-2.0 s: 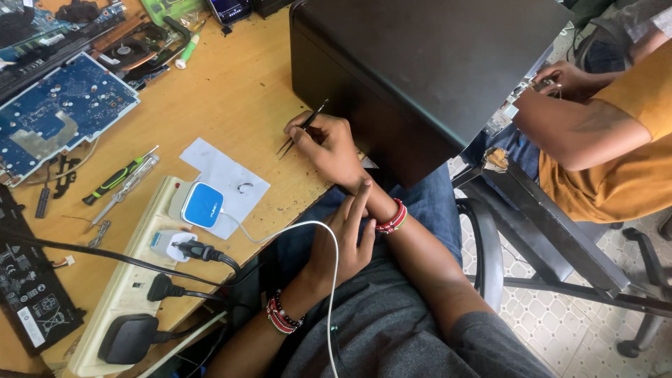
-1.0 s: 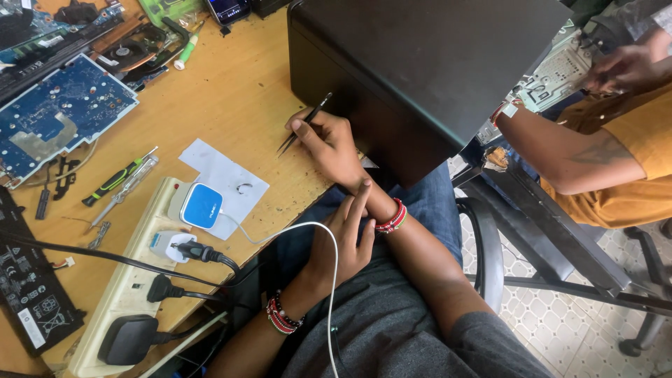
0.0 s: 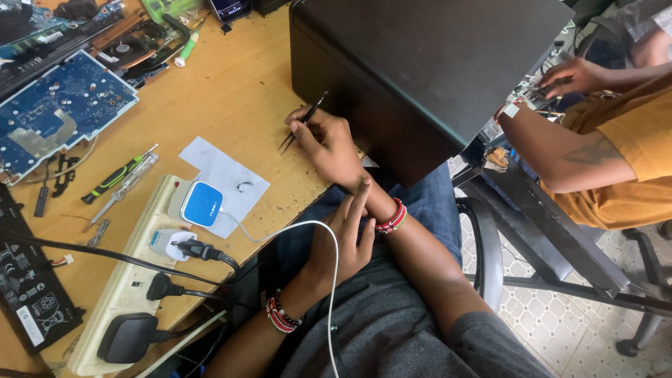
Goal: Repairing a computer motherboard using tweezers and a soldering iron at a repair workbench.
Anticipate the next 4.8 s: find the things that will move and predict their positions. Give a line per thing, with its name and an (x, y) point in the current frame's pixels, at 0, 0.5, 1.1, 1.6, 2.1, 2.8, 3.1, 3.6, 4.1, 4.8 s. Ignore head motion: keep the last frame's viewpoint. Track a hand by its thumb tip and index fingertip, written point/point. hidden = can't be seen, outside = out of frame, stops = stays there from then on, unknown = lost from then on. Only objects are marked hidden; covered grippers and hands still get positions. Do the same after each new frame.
right hand: (293, 125)/(291, 124) (295, 124)/(291, 120) (299, 117)/(291, 111) (295, 124)/(290, 118) (294, 125)/(290, 119) (299, 117)/(292, 108) (300, 115)/(292, 108) (297, 118)/(290, 112) (295, 120)/(289, 118) (294, 123)/(288, 120)

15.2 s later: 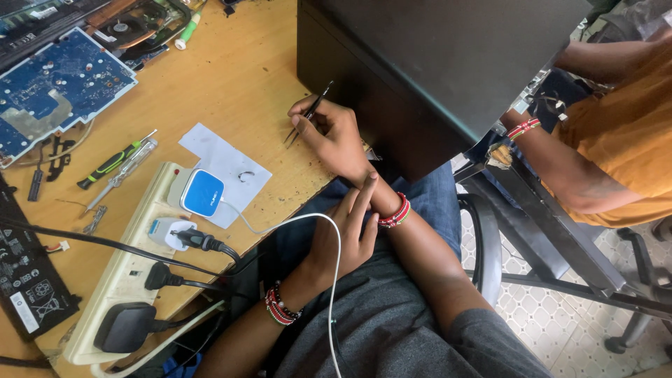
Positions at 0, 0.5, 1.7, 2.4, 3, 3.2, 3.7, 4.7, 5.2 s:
black tweezers: (308, 114) (308, 113) (310, 113) (310, 114) (303, 112) (304, 113) (306, 111) (302, 164) (317, 178)
left hand: (378, 216)/(371, 171) (377, 216)/(370, 170) (378, 216)/(371, 171) (378, 216)/(371, 171) (372, 211)/(366, 173) (356, 204)/(355, 180) (379, 215)/(381, 207) (355, 211)/(295, 178) (342, 209)/(331, 192)
right hand: (295, 121)/(295, 115) (296, 121)/(295, 115) (296, 120)/(295, 115) (296, 120)/(295, 115) (291, 121)/(288, 114) (294, 120)/(290, 111) (294, 117)/(292, 110) (292, 182)/(301, 171) (321, 194)/(314, 182)

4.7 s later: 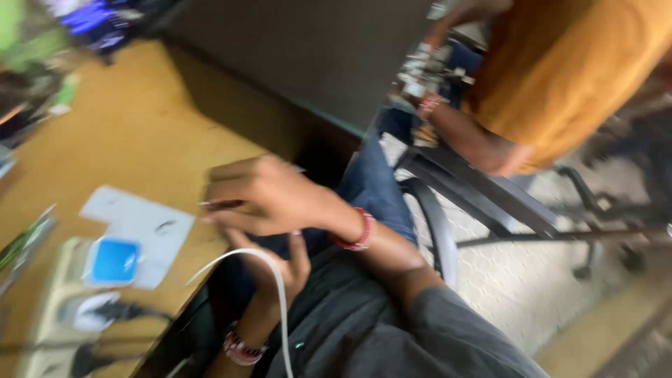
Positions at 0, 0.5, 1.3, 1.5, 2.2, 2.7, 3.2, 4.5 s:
black tweezers: (218, 204) (245, 211) (293, 220) (294, 218) (297, 210) (313, 212) (313, 225) (237, 221)
blue motherboard with grey patch: outside outside outside outside outside outside (134, 6) (278, 120)
left hand: (297, 232)/(224, 215) (285, 232)/(269, 218) (298, 236)/(288, 215) (309, 243)/(301, 231) (309, 216)/(308, 211) (317, 216)/(313, 209) (319, 227)/(311, 222) (275, 204)/(286, 207)
right hand: (211, 224)/(219, 211) (241, 231)/(231, 220) (313, 328)/(298, 322) (75, 370)/(53, 356) outside/(9, 140) outside (236, 84)/(246, 64) (293, 209)/(298, 179)

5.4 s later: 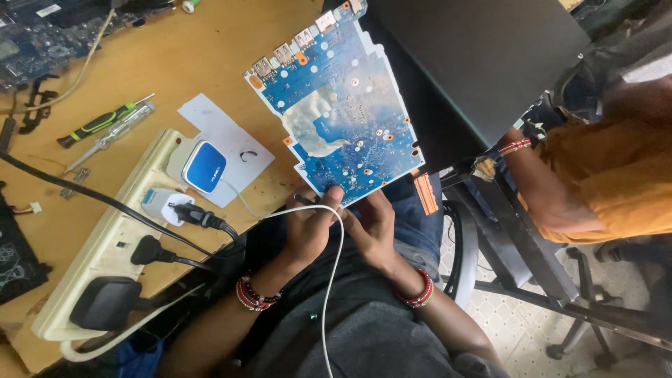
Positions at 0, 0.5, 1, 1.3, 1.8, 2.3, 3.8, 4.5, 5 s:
black tweezers: (304, 200) (306, 200) (304, 199) (309, 195) hidden hidden hidden (322, 159) (294, 151)
blue motherboard with grey patch: (336, 108) (337, 109) (334, 107) (334, 106) (346, 106) (366, 111) (387, 130) (400, 181) (371, 162)
left hand: (337, 190)/(337, 208) (337, 190)/(338, 204) (334, 187)/(340, 194) (334, 187)/(333, 206) (338, 186)/(341, 202) (342, 189)/(356, 182) (356, 208)/(368, 201) (370, 225)/(392, 204) (358, 226)/(366, 187)
right hand: (339, 211)/(342, 188) (339, 216)/(343, 185) (332, 218)/(341, 185) (328, 216)/(342, 179) (348, 202)/(346, 187) (357, 198)/(352, 190) (368, 198)/(369, 191) (369, 119)/(352, 85) (408, 103)/(394, 77)

